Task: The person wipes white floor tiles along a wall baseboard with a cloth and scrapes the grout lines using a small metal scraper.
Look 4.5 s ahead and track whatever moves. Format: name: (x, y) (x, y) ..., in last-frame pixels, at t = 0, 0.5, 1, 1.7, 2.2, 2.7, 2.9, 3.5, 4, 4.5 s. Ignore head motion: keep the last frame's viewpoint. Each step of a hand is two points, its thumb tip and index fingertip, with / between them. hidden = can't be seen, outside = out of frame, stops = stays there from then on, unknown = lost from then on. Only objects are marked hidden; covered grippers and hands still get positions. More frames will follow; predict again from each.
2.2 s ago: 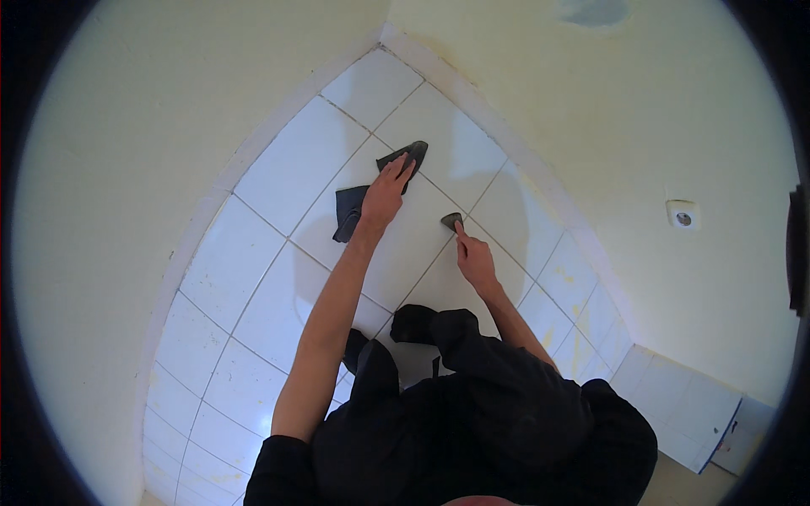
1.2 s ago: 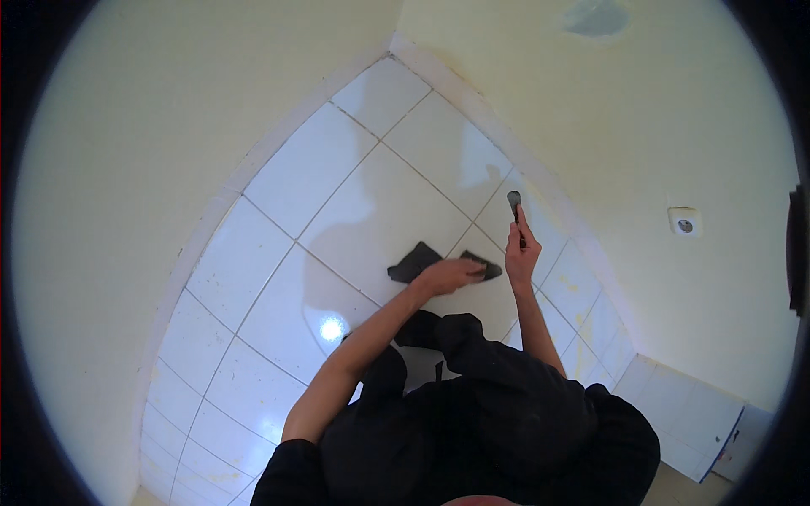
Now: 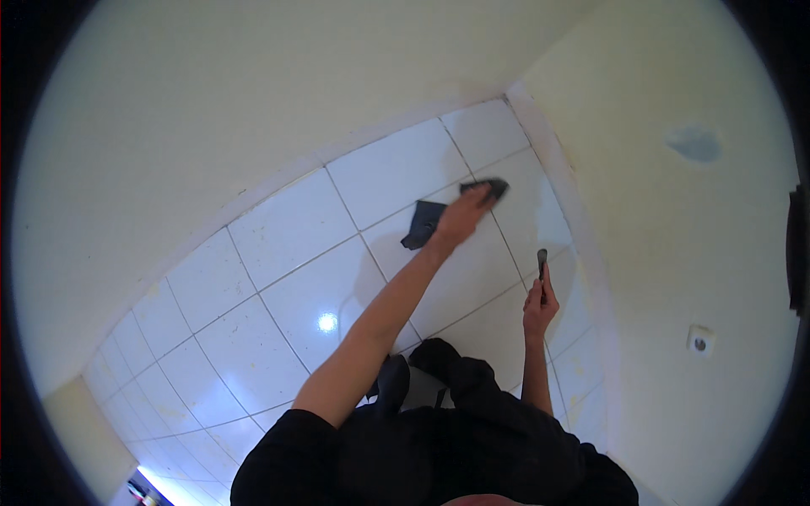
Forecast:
dark gray cloth: (451, 211) (307, 228) (282, 310) (316, 220) (229, 290) (334, 232) (302, 233) (212, 310) (231, 334) (198, 355)
small metal scraper: (542, 269) (457, 245) (425, 252) (422, 257) (420, 252) (423, 251) (424, 251) (376, 254) (226, 300) (247, 322)
left hand: (474, 215)/(492, 198) (319, 217)/(317, 186) (295, 305)/(291, 279) (333, 208)/(333, 179) (223, 287)/(198, 271) (356, 220)/(360, 194) (317, 220)/(315, 191) (197, 302)/(192, 280) (218, 336)/(218, 312) (178, 353)/(168, 338)
right hand: (537, 282)/(544, 264) (457, 260)/(457, 240) (429, 265)/(426, 244) (428, 272)/(424, 252) (425, 266)/(422, 246) unknown

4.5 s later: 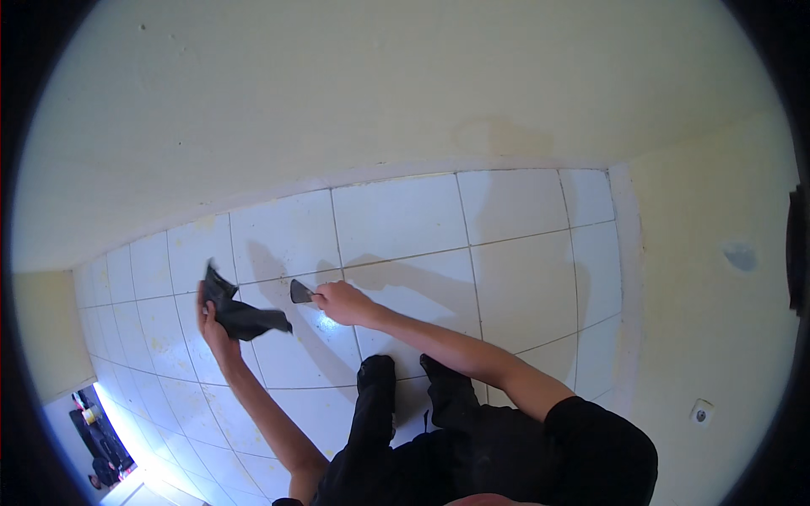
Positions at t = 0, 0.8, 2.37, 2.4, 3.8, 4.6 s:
dark gray cloth: (235, 312) (440, 241) (376, 228) (369, 232) (397, 248) (395, 248)
small metal scraper: (310, 296) (469, 329) (471, 281) (468, 280) (436, 200) (439, 201)
left hand: (213, 303)/(205, 282) (475, 240)/(488, 220) (384, 211)/(404, 189) (370, 214)/(387, 190) (406, 257)/(432, 239) (414, 249)/(426, 238)
right hand: (314, 298)/(325, 303) (478, 333)/(474, 346) (474, 296)/(471, 278) (473, 295)/(470, 277) (440, 219)/(438, 194) (442, 220)/(442, 194)

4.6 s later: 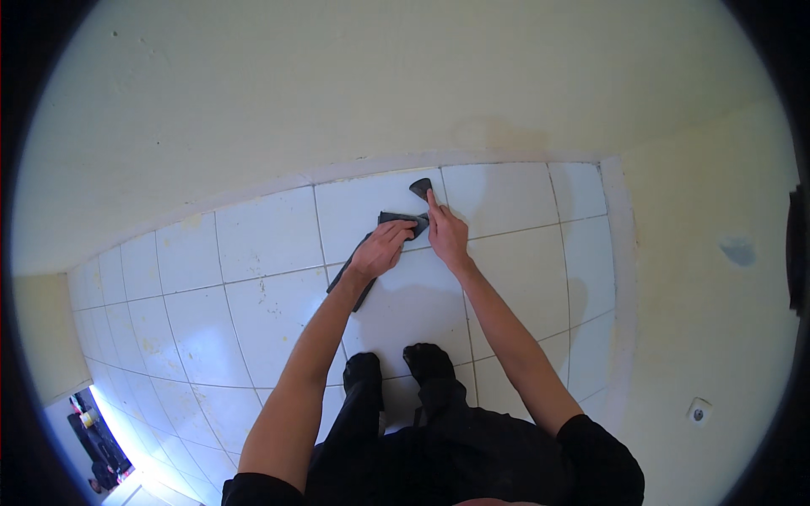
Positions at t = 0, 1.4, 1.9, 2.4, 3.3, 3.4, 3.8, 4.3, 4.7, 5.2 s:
small metal scraper: (428, 196) (431, 184) (434, 182) (435, 180) (437, 181) (445, 178) (436, 179) (431, 187) (430, 180) (428, 181)
right hand: (431, 215)/(431, 189) (431, 212)/(437, 180) (433, 209)/(440, 178) (435, 206)/(439, 177) (430, 203)/(438, 172) (440, 195)/(450, 167) (434, 204)/(439, 174) (432, 210)/(435, 184) (431, 201)/(434, 178) (429, 200)/(432, 178)

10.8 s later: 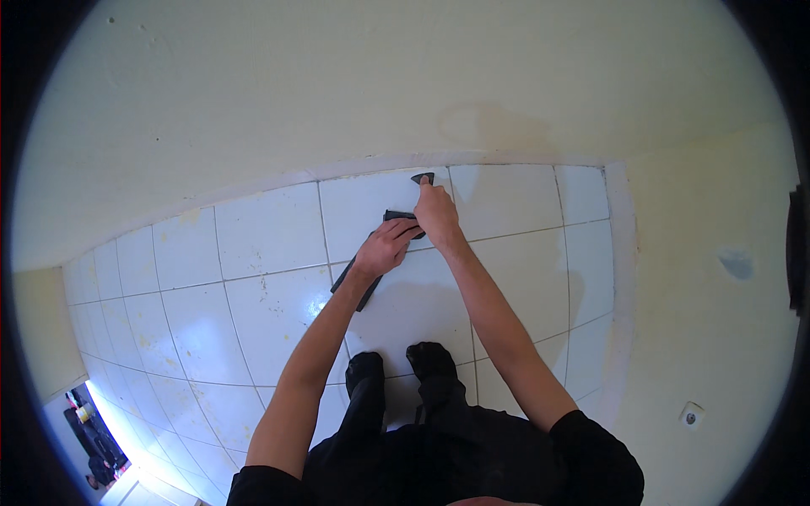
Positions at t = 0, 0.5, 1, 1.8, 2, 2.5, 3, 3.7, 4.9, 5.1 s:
small metal scraper: (425, 183) (423, 183) (420, 179) (417, 185) (416, 179) (412, 180) (414, 182) (452, 198) (438, 185) (440, 185)
right hand: (426, 196)/(429, 180) (425, 197)/(427, 180) (421, 200)/(425, 173) (419, 204)/(420, 180) (417, 199)/(420, 174) (413, 198)/(416, 177) (417, 200)/(417, 178) (457, 212)/(457, 200) (439, 200)/(439, 185) (438, 201)/(439, 186)

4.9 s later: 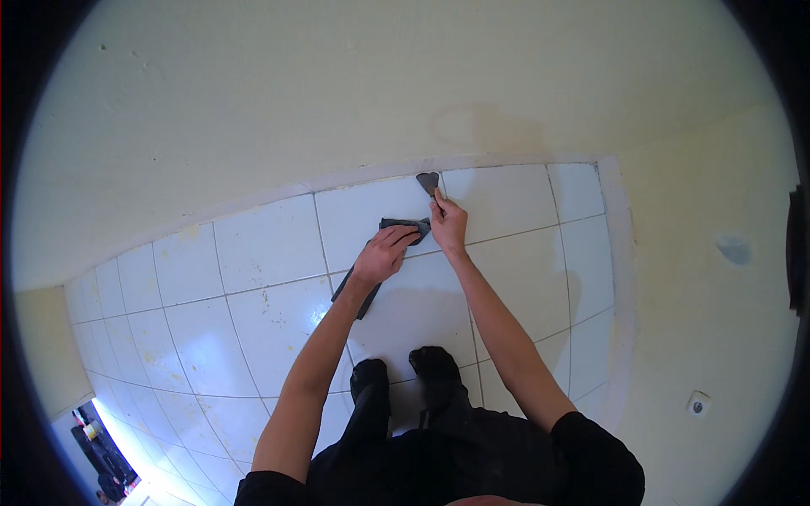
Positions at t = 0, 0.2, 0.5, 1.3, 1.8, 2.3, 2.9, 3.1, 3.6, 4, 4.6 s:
right hand: (434, 206)/(434, 190) (434, 207)/(435, 191) (430, 201)/(437, 191) (431, 188)/(430, 206) (435, 193)/(435, 212) (437, 188)/(435, 205) (431, 187)/(434, 206) (427, 187)/(428, 206) (428, 187)/(424, 207) (429, 187)/(426, 209) (419, 183)/(423, 203)

